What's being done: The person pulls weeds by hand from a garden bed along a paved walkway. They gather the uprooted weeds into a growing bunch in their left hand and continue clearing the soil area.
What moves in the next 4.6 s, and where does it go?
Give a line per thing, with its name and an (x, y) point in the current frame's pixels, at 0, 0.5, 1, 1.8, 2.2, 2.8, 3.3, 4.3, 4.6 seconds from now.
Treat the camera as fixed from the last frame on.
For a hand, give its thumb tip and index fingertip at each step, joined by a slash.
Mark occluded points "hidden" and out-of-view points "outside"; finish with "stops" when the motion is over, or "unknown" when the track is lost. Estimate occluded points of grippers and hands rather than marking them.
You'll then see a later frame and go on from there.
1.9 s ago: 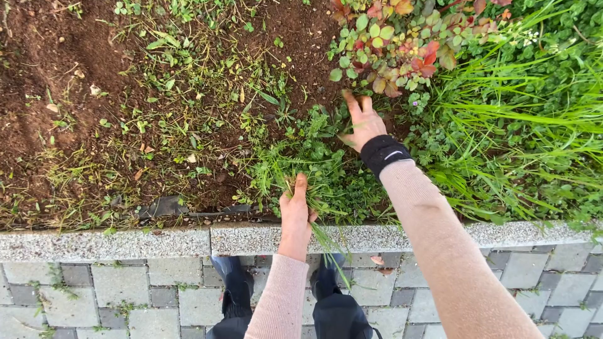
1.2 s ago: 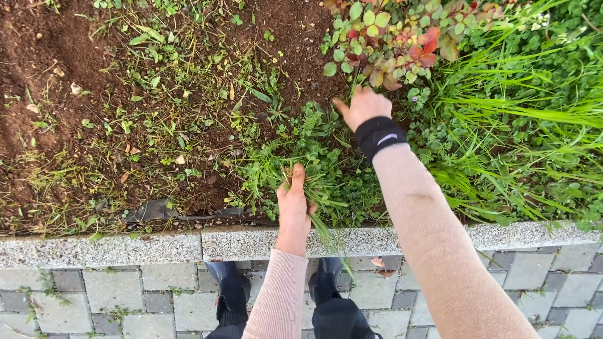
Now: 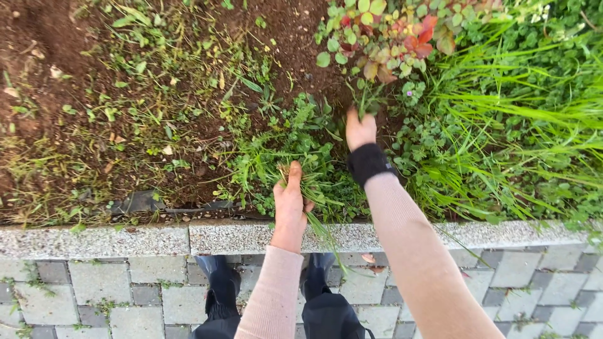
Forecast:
bunch of green weeds: (300, 179) (299, 184) (299, 182) (310, 175) (309, 177) (303, 183) (299, 184) (313, 188) (317, 183)
left hand: (293, 163)/(296, 180) (293, 164)/(298, 183) (293, 167)/(300, 183) (310, 153)/(324, 164) (301, 160)/(315, 170) (298, 163)/(311, 174) (294, 164)/(310, 175) (307, 171)/(318, 177) (331, 177)/(321, 178)
right hand: (346, 110)/(350, 116) (331, 123)/(350, 119) (339, 153)/(345, 156) (358, 106)/(366, 105) (340, 163)/(349, 166) (332, 132)/(325, 108) (323, 130)/(320, 112) (353, 148)/(348, 149) (314, 194)/(315, 178)

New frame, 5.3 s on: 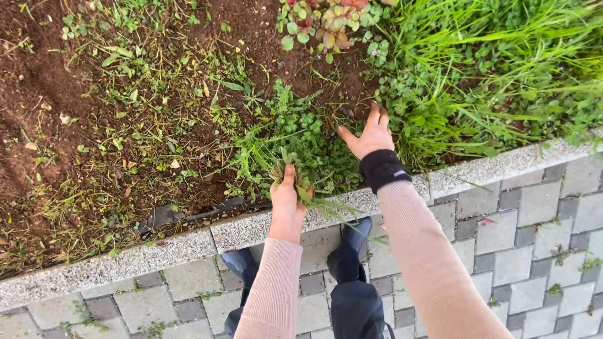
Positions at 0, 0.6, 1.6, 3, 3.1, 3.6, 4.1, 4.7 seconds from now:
bunch of green weeds: (294, 177) (288, 178) (293, 185) (299, 187) (298, 187) (297, 188) (298, 191) (301, 186)
left hand: (288, 167)/(292, 176) (286, 168)/(288, 178) (291, 175)/(290, 185) (296, 178)/(299, 185) (296, 177)/(297, 187) (296, 177)/(296, 187) (295, 183)/(297, 189) (298, 178)/(300, 185)
right hand: (339, 132)/(375, 105) (346, 135)/(353, 131) (350, 153)/(353, 146) (350, 176)/(357, 140) (344, 180)/(344, 147) (330, 156)/(334, 149) (328, 164)/(334, 157) (344, 157)/(350, 159)

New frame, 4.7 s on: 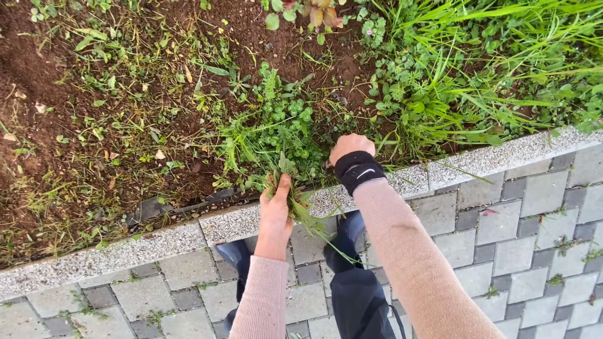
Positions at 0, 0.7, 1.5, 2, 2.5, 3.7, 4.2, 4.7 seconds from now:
bunch of green weeds: (286, 185) (283, 188) (319, 157) (327, 156) (325, 149) (277, 188) (269, 187) (268, 193)
left hand: (283, 176)/(286, 184) (283, 177)/(283, 189) (338, 151)/(330, 165) (335, 159)/(329, 170) (337, 148)/(336, 157) (273, 173)/(276, 189) (267, 176)/(270, 190) (269, 182)/(273, 194)
right hand: (338, 151)/(345, 153) (347, 150)/(351, 156) (347, 155)/(343, 167) (334, 162)/(332, 170) (342, 152)/(342, 156) (364, 170)/(363, 173) (371, 169)/(370, 174) (331, 181)/(338, 183)

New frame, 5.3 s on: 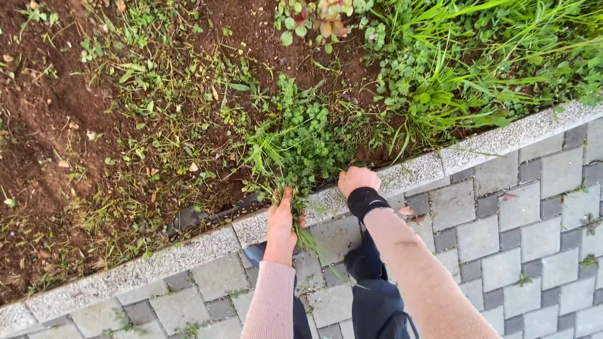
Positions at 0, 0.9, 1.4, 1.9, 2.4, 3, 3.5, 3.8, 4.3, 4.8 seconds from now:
bunch of green weeds: (289, 198) (311, 171) (235, 197) (234, 199) (241, 192) (242, 189) (234, 188) (234, 188) (246, 177) (226, 182)
left hand: (289, 188)/(295, 201) (320, 163)/(320, 173) (225, 189)/(232, 196) (220, 195)/(227, 200) (229, 191)/(234, 196) (235, 181)/(240, 184) (230, 187)/(230, 189) (230, 188)/(229, 190) (254, 165)/(259, 168) (219, 170)/(225, 176)
right hand: (344, 175)/(351, 183) (321, 196)/(319, 176) (300, 176)/(288, 171) (270, 136)/(275, 135) (251, 176)/(256, 174) (267, 168)/(264, 158) (261, 133)/(286, 143) (275, 140)/(276, 151) (267, 175)/(276, 179) (248, 131)/(250, 127)

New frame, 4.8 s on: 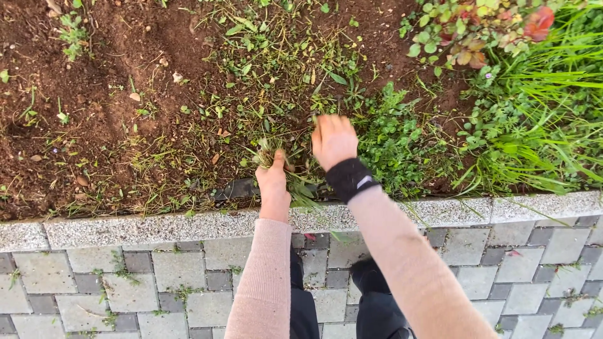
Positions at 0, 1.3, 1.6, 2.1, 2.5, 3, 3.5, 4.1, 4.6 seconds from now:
bunch of green weeds: (281, 167) (264, 181) (273, 180) (283, 182) (283, 179) (279, 169) (265, 164) (226, 178) (235, 163)
left hand: (279, 154)/(280, 160) (264, 171)/(267, 175) (273, 179)/(273, 182) (281, 180)/(283, 183) (285, 175)/(287, 181) (280, 167)/(279, 178) (276, 160)/(276, 157) (228, 162)/(223, 174) (228, 158)/(230, 161)
right hand: (318, 125)/(318, 121) (328, 135)/(337, 139) (325, 140)/(334, 147) (335, 145)/(341, 150) (340, 137)/(345, 141) (297, 165)/(298, 154) (274, 181)/(271, 155) (280, 75)/(270, 30) (275, 60)/(275, 49)

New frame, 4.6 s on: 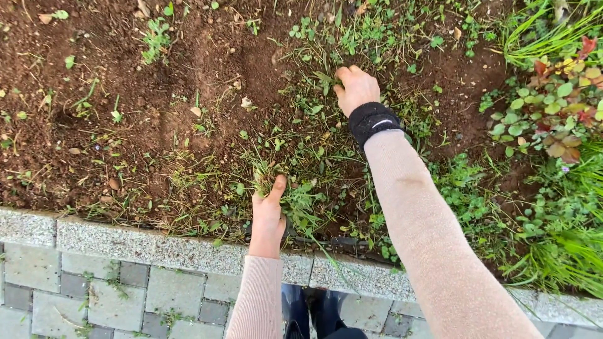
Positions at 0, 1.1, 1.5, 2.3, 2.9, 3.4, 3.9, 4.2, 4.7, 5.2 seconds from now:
bunch of green weeds: (281, 188) (278, 155) (306, 159) (281, 153) (305, 169) (317, 189) (307, 213) (319, 225) (343, 226) (306, 223)
left hand: (276, 182)/(275, 185) (298, 159)/(275, 160) (335, 161)/(297, 151) (294, 157)/(276, 153) (319, 173)/(315, 172) (337, 184)/(326, 184) (317, 215)/(305, 214) (334, 222)/(313, 229) (351, 222)/(339, 214) (314, 227)/(302, 216)
right hand: (335, 88)/(338, 77) (336, 165)/(338, 160) (372, 123)/(394, 95) (328, 173)/(344, 134) (323, 178)/(321, 166) (349, 196)/(346, 172) (371, 178)/(374, 175) (351, 218)/(354, 217) (361, 256)/(361, 226) (344, 169)/(365, 187)

